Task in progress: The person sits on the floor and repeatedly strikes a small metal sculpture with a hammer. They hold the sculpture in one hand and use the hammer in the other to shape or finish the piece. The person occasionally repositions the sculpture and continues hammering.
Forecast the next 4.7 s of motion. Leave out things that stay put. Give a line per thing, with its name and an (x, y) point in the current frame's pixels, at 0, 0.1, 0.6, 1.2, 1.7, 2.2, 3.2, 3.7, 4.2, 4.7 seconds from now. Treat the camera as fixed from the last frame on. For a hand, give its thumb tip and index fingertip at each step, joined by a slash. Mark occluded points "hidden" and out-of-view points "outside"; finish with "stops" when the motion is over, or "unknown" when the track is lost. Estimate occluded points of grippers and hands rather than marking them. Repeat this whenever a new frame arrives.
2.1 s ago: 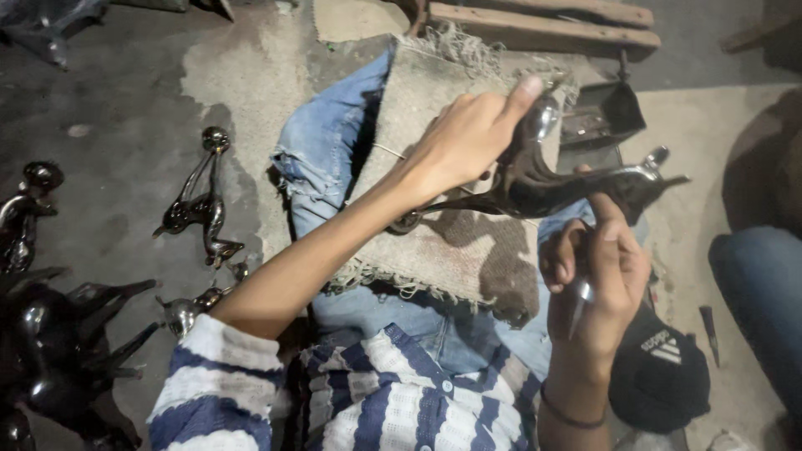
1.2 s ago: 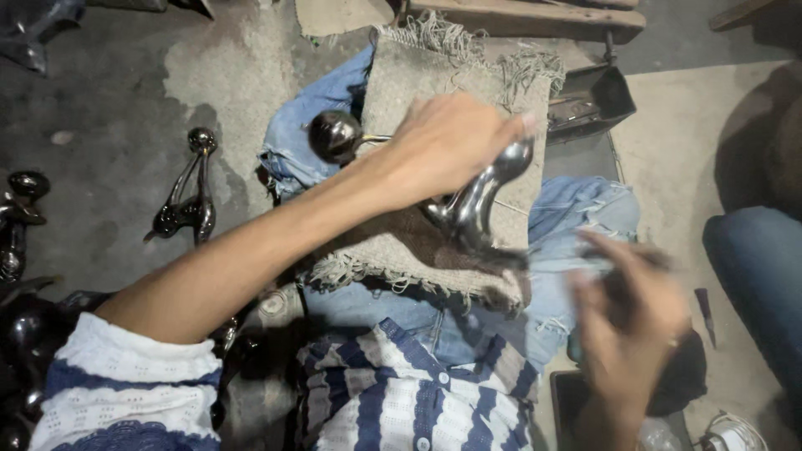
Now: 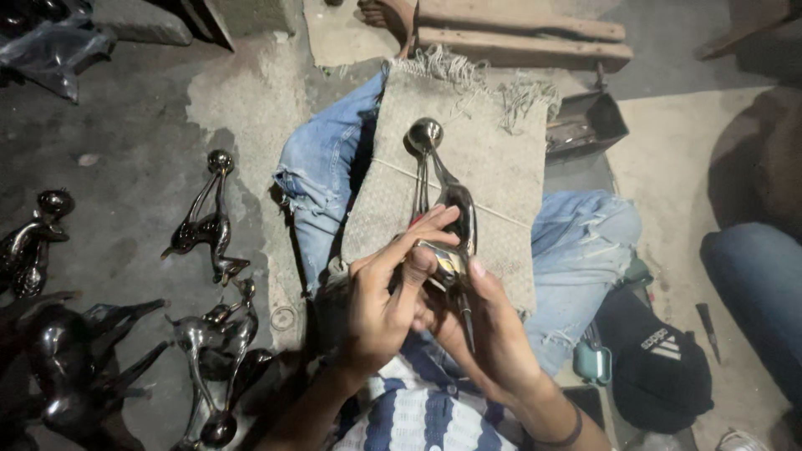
dark metal deer sculpture: (456, 219) (457, 218) (389, 202) (428, 179) (464, 190) (460, 186) (491, 139) (525, 46) (522, 47) (511, 85)
metal chisel: (466, 316) hidden hidden hidden hidden (492, 170) (632, 143) outside outside (569, 25)
white string loop: (499, 215) (499, 215) (453, 183) (451, 131) (450, 145) (436, 163) (481, 176) (478, 154) stops
left hand: (424, 248)/(447, 233) (417, 241)/(447, 238) (298, 177)/(343, 189) (355, 139)/(382, 166) (423, 150)/(448, 158) (419, 140)/(411, 128) (458, 146)/(441, 128) (516, 43)/(526, 24) outside/(574, 8) (566, 41)/(571, 54)
right hand: (479, 264)/(423, 258) (486, 259)/(415, 277) (479, 200)/(491, 184) (527, 120)/(521, 105) (480, 185)/(480, 168) (446, 214)/(453, 202) (584, 164)/(584, 136) outside (656, 30)/(672, 19) (513, 222)/(528, 204)

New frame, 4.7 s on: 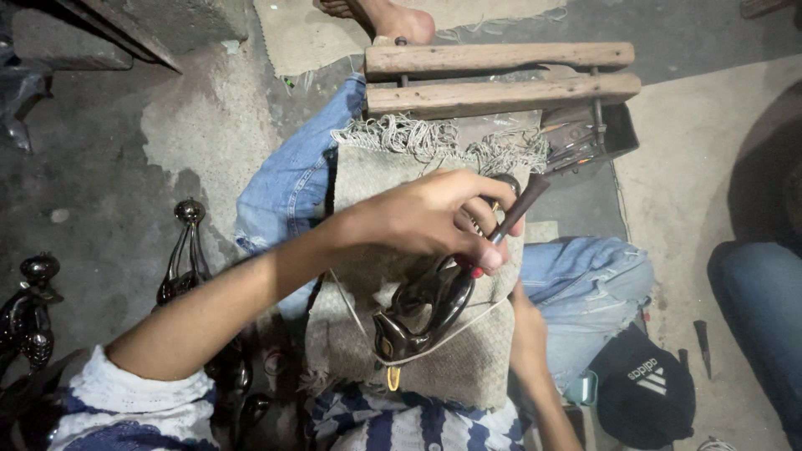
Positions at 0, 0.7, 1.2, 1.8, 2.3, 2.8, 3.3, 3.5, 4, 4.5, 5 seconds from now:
metal chisel: (513, 217) (528, 233) (525, 229) (489, 220) (486, 219) (518, 226) (533, 241) (540, 241) (543, 245) (554, 278) (554, 260)
wooden hammering stick: hidden (607, 232) (683, 180) (615, 123) (534, 165) (620, 218) (738, 239) (709, 220) (653, 235) (658, 274) (677, 277)
left hand: (500, 265)/(519, 234) (504, 272)/(527, 247) (503, 275)/(521, 246) (486, 260)/(489, 232) (491, 264)/(490, 233) (504, 273)/(516, 249) (512, 276)/(520, 255) (516, 272)/(531, 241) (514, 278)/(539, 245) (507, 284)/(554, 287) (512, 278)/(541, 281)
right hand: (486, 303)/(504, 275) (589, 254)/(621, 214) (601, 224)/(647, 162) (572, 197)/(604, 104) (564, 199)/(546, 128) (581, 251)/(603, 233) (677, 240)/(718, 212) (626, 249)/(679, 205) (593, 273)/(631, 220) (621, 298)/(654, 248) (623, 282)/(688, 243)

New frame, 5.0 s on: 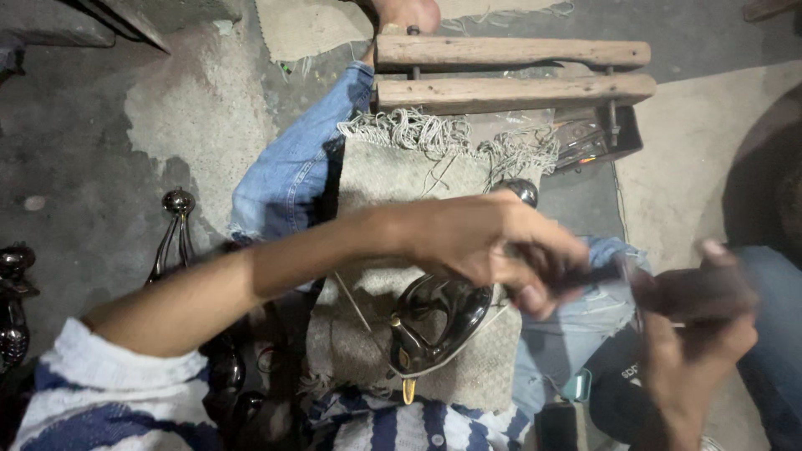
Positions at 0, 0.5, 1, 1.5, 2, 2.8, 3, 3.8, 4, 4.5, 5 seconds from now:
dark metal deer sculpture: (461, 309) (464, 313) (469, 323) (465, 329) (457, 321) (454, 312) (455, 314) (456, 324) (459, 321) (460, 343) (457, 336)
metal chisel: (584, 277) (497, 222) (502, 225) (485, 231) (545, 251) (562, 275) (564, 274) (516, 239) (514, 236) (487, 265) (454, 265)
wooden hammering stick: (695, 292) (652, 181) (605, 132) (544, 166) (688, 236) (692, 271) (670, 266) (594, 199) (588, 192) (613, 240) (514, 276)
left hand: (537, 294)/(569, 299) (503, 256)/(500, 235) (502, 256)/(505, 245) (499, 267)/(486, 246) (528, 295)/(549, 257) (518, 287)/(581, 258) (515, 289)/(566, 273) (511, 276)/(524, 251) (503, 274)/(514, 250) (496, 309)/(494, 281) (478, 305)/(475, 268)
right hand: (639, 294)/(710, 259) (606, 224)/(645, 162) (596, 194)/(617, 108) (590, 207)/(557, 136) (619, 269)/(659, 221) (653, 287)/(702, 243) (648, 291)/(675, 240) (583, 254)/(574, 180) (593, 249)/(583, 182) (553, 270)/(573, 242) (487, 307)/(483, 249)

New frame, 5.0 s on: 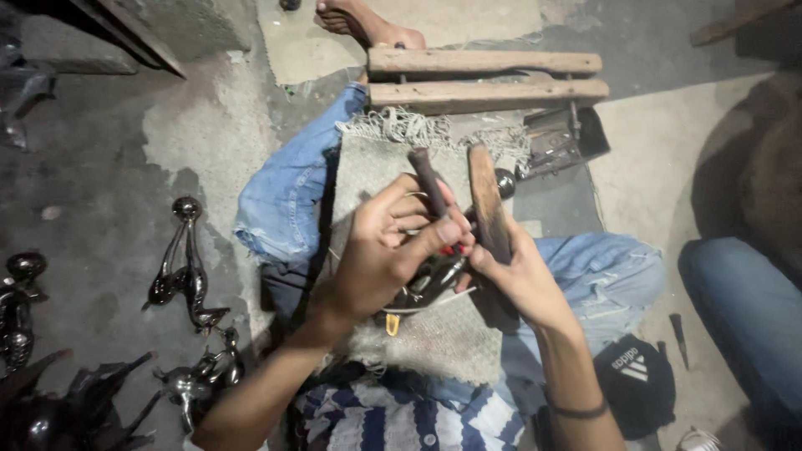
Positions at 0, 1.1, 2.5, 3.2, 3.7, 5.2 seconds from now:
dark metal deer sculpture: (441, 272) (433, 250) (432, 257) (431, 245) (429, 243) (439, 252)
metal chisel: (434, 197) (486, 181) (520, 221) (498, 205) (442, 170) (455, 179)
wooden hammering stick: (491, 225) (593, 220) (665, 215) (659, 214) (631, 122) (537, 89)
left hand: (455, 227)/(452, 201) (478, 216)/(486, 190) (478, 229)/(514, 231) (470, 216)/(501, 212) (448, 190)/(451, 181) (467, 203)/(465, 191)
right hand: (468, 250)/(464, 208) (556, 224)/(578, 217) (630, 202)/(684, 158) (616, 221)/(647, 183) (570, 160)/(592, 132) (551, 163)/(531, 108)

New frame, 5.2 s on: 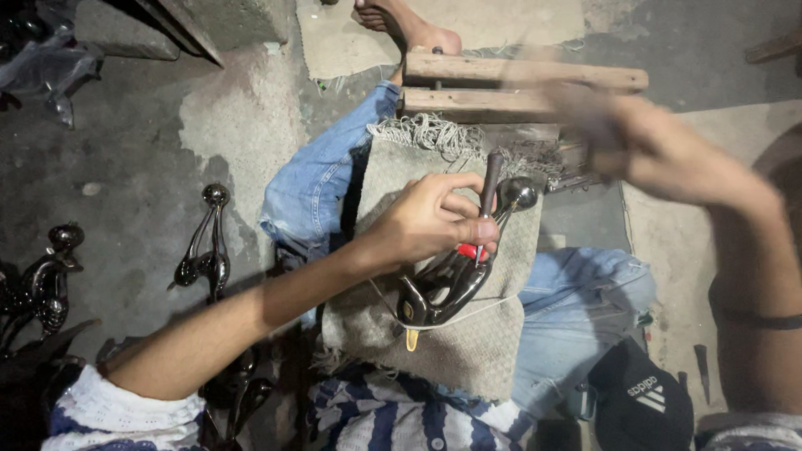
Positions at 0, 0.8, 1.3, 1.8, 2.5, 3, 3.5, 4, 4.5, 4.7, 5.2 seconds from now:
metal chisel: (486, 203) (507, 210) (554, 251) (555, 264) (555, 259) (539, 222) (508, 211) (498, 207) (488, 208) (528, 222) (554, 238)
wooden hammering stick: (579, 110) (652, 161) (693, 263) (710, 275) (731, 295) (731, 215) (633, 161) (575, 159) (577, 154) (640, 166) (692, 233)
left hand: (497, 229)/(495, 215) (513, 244)/(524, 195) (503, 259)/(562, 260) (518, 267)/(575, 257) (514, 262)/(552, 265) (498, 236)/(532, 229) (508, 242)/(510, 231) (499, 238)/(499, 229) (501, 241)/(496, 229) (518, 257)/(537, 228) (519, 264)/(549, 230)
right hand: (587, 190)/(570, 129) (601, 215)/(629, 173) (622, 281)/(655, 256) (666, 290)/(696, 267) (680, 279)/(742, 240) (657, 230)/(750, 177) (595, 209)/(612, 132) (592, 198)/(580, 136) (576, 208)/(579, 144) (583, 219)/(615, 162) (639, 248)/(661, 218)

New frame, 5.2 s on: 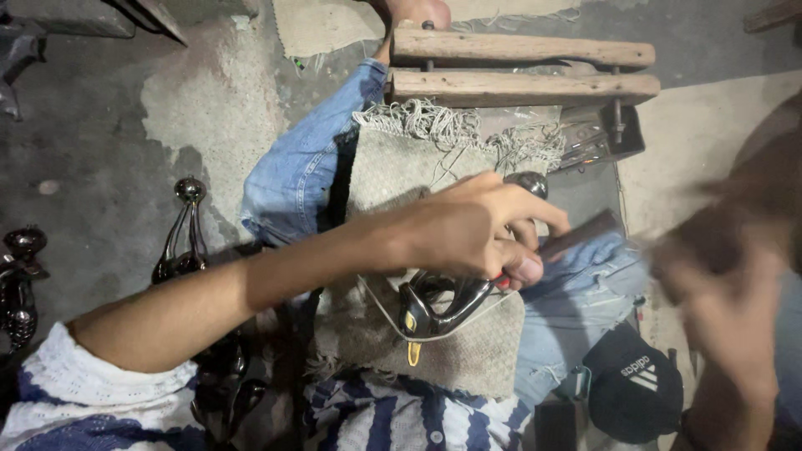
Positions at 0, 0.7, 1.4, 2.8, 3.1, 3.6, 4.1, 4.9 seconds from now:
dark metal deer sculpture: (465, 293) (458, 298) (457, 276) (467, 294) (460, 295) (461, 293) (455, 297) (466, 302)
metal chisel: (568, 242) (578, 299) (523, 204) (500, 211) (524, 225) (532, 232) (523, 234) (496, 228)
wooden hammering stick: (714, 232) (692, 291) (721, 274) (571, 160) (646, 180) (725, 232) (621, 190) (651, 100)
left hand: (530, 271)/(561, 232) (524, 284)/(569, 295) (507, 238)/(531, 228) (503, 251)/(501, 229) (512, 261)/(536, 239) (504, 263)/(531, 254) (492, 254)/(530, 251) (495, 260)/(499, 246)
right hand: (656, 248)/(680, 216) (699, 296)/(709, 266) (679, 267)/(704, 253) (600, 201)/(589, 141) (590, 221)/(620, 188) (691, 244)/(730, 177) (650, 237)/(625, 144) (609, 188)/(624, 138)

